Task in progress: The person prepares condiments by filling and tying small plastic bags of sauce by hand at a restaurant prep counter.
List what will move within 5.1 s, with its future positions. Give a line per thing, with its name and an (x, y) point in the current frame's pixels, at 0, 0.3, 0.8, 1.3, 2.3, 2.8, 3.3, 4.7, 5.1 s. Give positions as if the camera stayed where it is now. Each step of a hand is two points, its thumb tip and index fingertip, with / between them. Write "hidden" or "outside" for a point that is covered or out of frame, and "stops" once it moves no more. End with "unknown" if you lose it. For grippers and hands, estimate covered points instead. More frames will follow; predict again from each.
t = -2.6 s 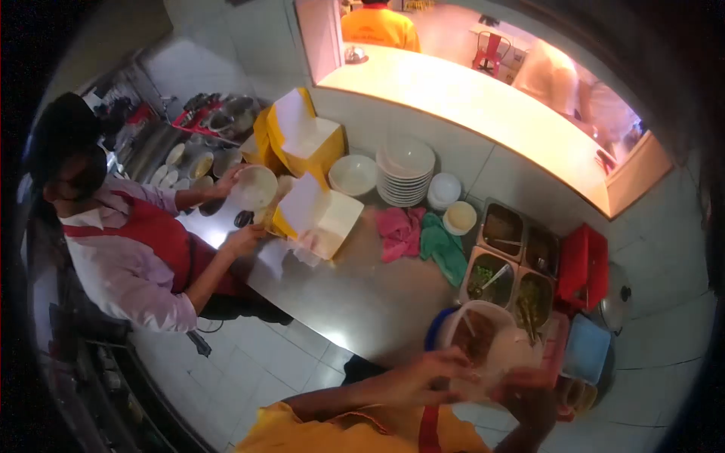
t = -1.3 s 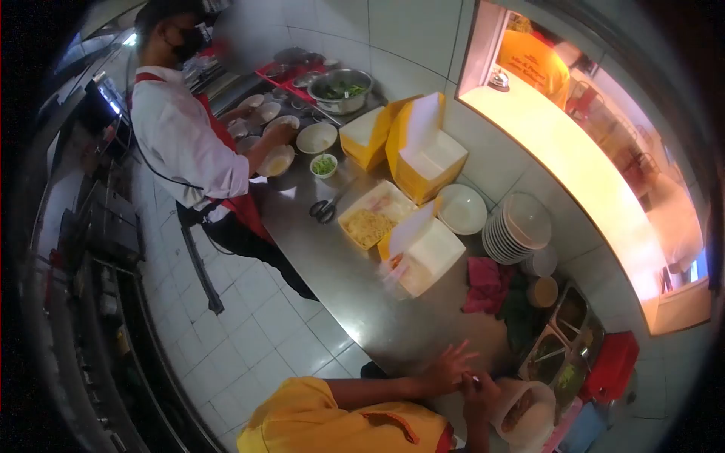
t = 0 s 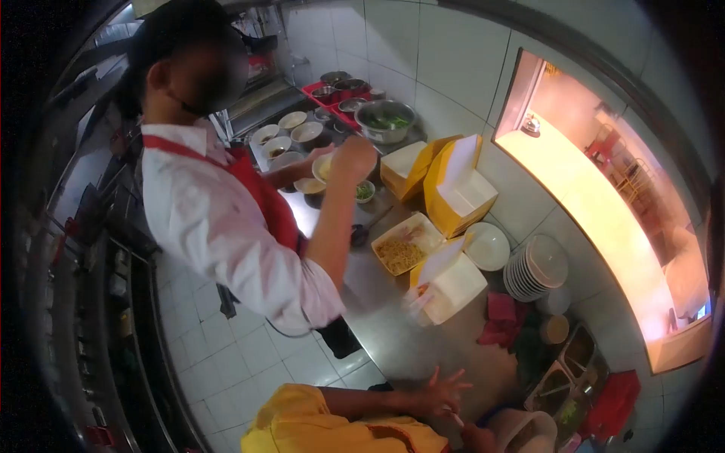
small clear plastic bag of sauce: (455, 419) (470, 413) hidden hidden (476, 450) (491, 445) (489, 436) (463, 421) (458, 418)
left hand: (451, 416)/(451, 414) (459, 415)/(456, 411) (463, 416)/(468, 412) (455, 443)/(459, 440) (468, 452)/(483, 424) (489, 448)/(494, 405) (484, 451)/(497, 420) (457, 421)/(462, 415) (459, 419)/(455, 414)
right hand: (463, 424)/(465, 418) (476, 421)/(470, 428) (459, 422)/(474, 408) (460, 449)/(462, 442) outside (502, 445)/(504, 440) (486, 433)/(488, 429) (467, 425)/(466, 423) (462, 423)/(463, 419)

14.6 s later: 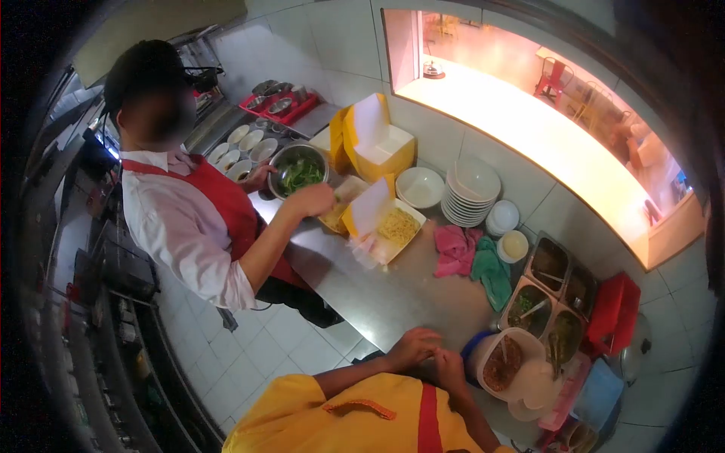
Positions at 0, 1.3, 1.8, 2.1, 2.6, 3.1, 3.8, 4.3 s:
small clear plastic bag of sauce: hidden hidden hidden (436, 346) (439, 347) (546, 366) (582, 390) (590, 392)
left hand: (433, 353)/(438, 347) (434, 356)/(442, 351) (434, 354)/(440, 347) (432, 353)/(437, 348) (430, 356)/(435, 350) (420, 340)/(417, 320) (434, 379)/(421, 366) (447, 390)/(436, 376)
right hand: (436, 351)/(435, 357) (440, 353)/(431, 354) (438, 348)/(432, 351) (437, 348)/(436, 351) (437, 354)/(433, 356) (572, 371)/(557, 386) (579, 396)/(580, 399) (586, 399)/(582, 404)

